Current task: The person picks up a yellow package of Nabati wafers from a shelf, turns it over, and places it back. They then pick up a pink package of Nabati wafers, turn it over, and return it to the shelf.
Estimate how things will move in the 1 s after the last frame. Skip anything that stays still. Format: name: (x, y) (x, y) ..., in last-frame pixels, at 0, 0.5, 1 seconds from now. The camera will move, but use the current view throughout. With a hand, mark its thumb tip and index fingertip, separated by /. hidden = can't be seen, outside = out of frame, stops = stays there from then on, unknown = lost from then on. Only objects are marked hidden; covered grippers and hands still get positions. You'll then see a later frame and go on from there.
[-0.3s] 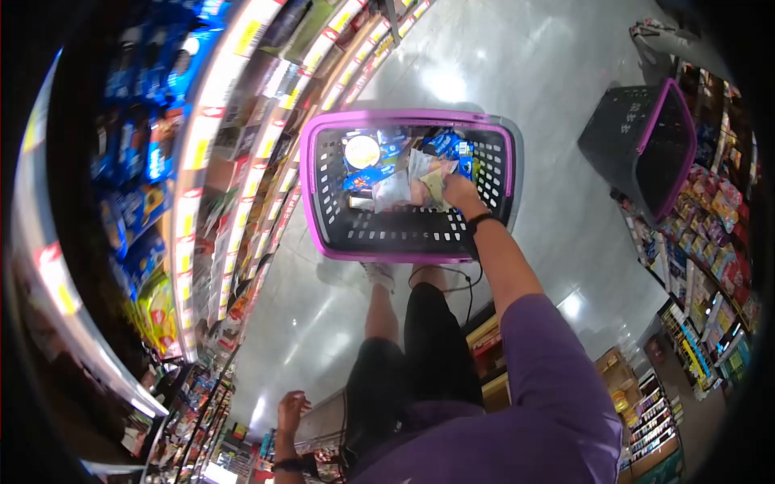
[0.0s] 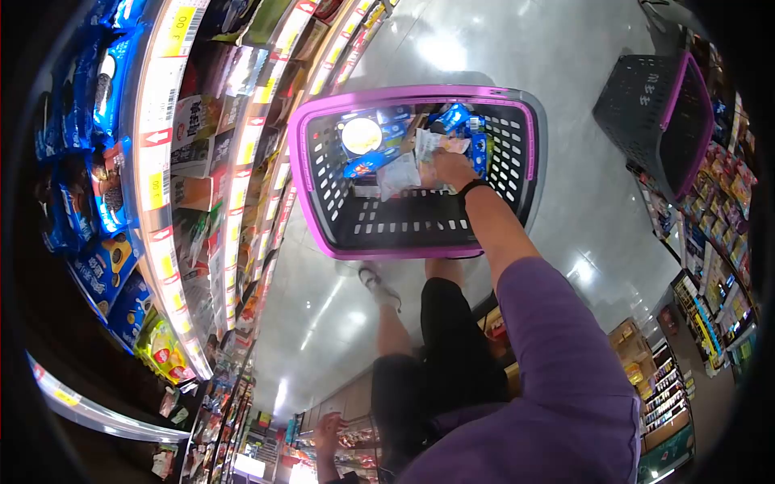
bunch of small pale snack packets: (435, 155) (446, 172) (442, 310)
left hand: (336, 417)/(338, 415) (328, 410)/(331, 403) (322, 390)/(332, 371)
right hand: (427, 165)/(436, 159) (472, 207)/(473, 206) (444, 323)/(456, 306)

